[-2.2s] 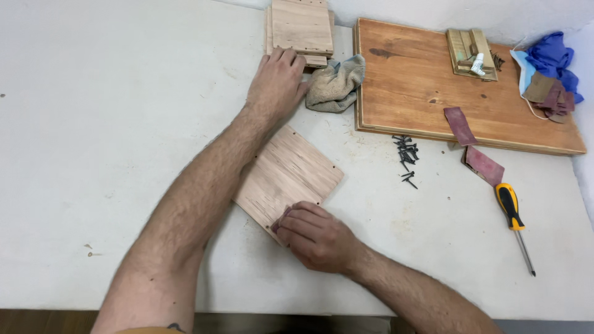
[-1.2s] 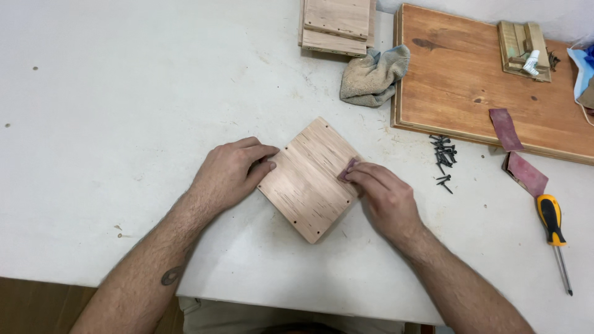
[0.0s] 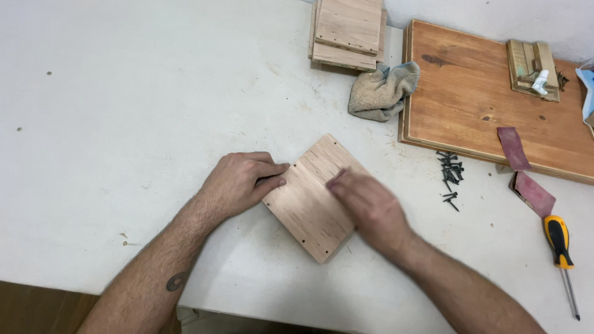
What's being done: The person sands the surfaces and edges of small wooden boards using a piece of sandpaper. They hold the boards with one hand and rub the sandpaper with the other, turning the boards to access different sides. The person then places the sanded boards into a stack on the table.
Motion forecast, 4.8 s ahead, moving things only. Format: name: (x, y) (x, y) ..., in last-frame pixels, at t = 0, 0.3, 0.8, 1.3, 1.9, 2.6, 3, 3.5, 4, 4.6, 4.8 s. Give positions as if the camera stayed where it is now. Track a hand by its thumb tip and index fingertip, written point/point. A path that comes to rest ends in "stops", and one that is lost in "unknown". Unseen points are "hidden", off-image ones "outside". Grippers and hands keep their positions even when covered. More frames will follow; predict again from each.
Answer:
small folded piece of maroon sandpaper: (336, 179) (333, 185) (333, 189) (293, 238) (332, 180) (310, 202) (308, 204) (325, 173) (280, 233) (308, 169) (271, 216)
square pale wooden board with drilled holes: (324, 198) (326, 211) (326, 216) stops
left hand: (284, 180)/(289, 169) (287, 190)/(292, 180) (285, 201)/(297, 173) (283, 204)/(304, 175) (286, 202)/(301, 178) (280, 186)/(291, 176) (275, 173)/(280, 166) (276, 173)/(282, 166) (274, 174)/(279, 169) (270, 170)/(274, 164) (268, 170)/(273, 163)
right hand: (339, 202)/(328, 193) (336, 203)/(327, 196) (335, 206)/(327, 199) (294, 257)/(289, 252) (328, 201)/(322, 195) (316, 216)/(303, 212) (314, 215)/(303, 213) (323, 189)/(314, 184) (284, 252)/(273, 248) (311, 185)/(301, 179) (280, 233)/(265, 232)

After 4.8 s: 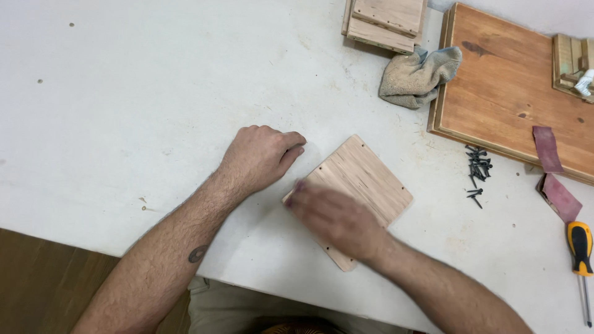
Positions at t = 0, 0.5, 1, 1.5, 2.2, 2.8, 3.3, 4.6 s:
small folded piece of maroon sandpaper: (295, 194) (351, 143) (333, 162) (307, 216) (344, 234) (397, 188) (356, 227) (358, 229)
square pale wooden board with drilled holes: (348, 201) (348, 201) (348, 201) (348, 201) (348, 201) (349, 199) (354, 189) (354, 187)
left hand: (296, 148)/(300, 141) (295, 145)/(300, 139) (294, 145)/(298, 139) (294, 146)/(299, 141) (297, 150)/(300, 146) (335, 218)/(362, 184) (339, 194)/(355, 151) (317, 167)/(334, 148)
right hand: (303, 213)/(288, 210) (353, 156)/(345, 149) (337, 177)/(325, 172) (310, 238)/(298, 233) (346, 257)/(343, 250) (405, 206)/(388, 198) (356, 251)/(355, 243) (360, 247)/(358, 240)

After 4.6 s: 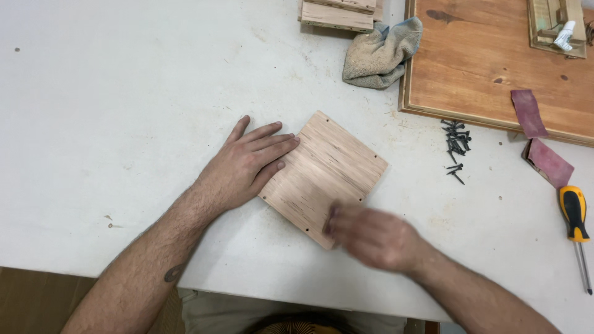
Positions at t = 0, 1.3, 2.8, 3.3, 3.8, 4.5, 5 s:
small folded piece of maroon sandpaper: (331, 221) (367, 162) (347, 186) (369, 160) (334, 210) (366, 164) (320, 213)
left hand: (282, 162)/(298, 141) (300, 193)/(306, 148) (294, 186)/(303, 143) (292, 179)/(303, 142) (294, 178)/(303, 143) (283, 160)/(299, 140) (278, 159)/(299, 140)
right hand: (335, 239)/(331, 232) (368, 178)/(360, 168) (351, 213)/(343, 199) (376, 173)/(364, 167) (342, 231)/(333, 230) (370, 183)/(360, 176) (328, 238)/(317, 236)

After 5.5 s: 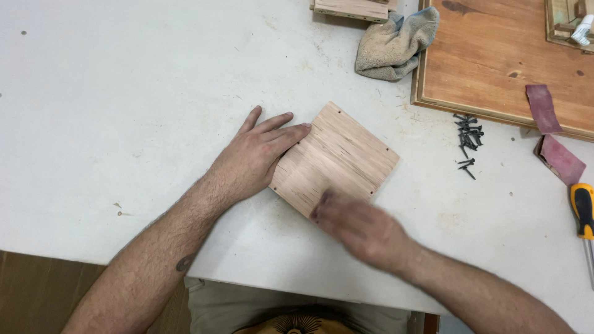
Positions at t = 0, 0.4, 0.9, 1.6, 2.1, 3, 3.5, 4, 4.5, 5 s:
small folded piece of maroon sandpaper: (322, 205) (303, 203) (320, 147) (294, 151) (322, 118) (279, 178) (293, 160) (328, 116) (310, 127) (282, 178)
left hand: (280, 153)/(308, 130) (287, 152)/(310, 133) (275, 140)/(296, 122) (265, 125)/(281, 115) (271, 129)/(284, 118) (273, 133)/(285, 126) (273, 137)/(286, 128) stops
right hand: (330, 227)/(317, 220) (312, 223)/(295, 218) (328, 161)/(313, 152) (301, 161)/(289, 158) (322, 133)/(315, 127) (283, 197)/(270, 195) (299, 173)/(290, 170) (330, 130)/(323, 124) (310, 142)/(302, 136) (286, 196)/(277, 194)

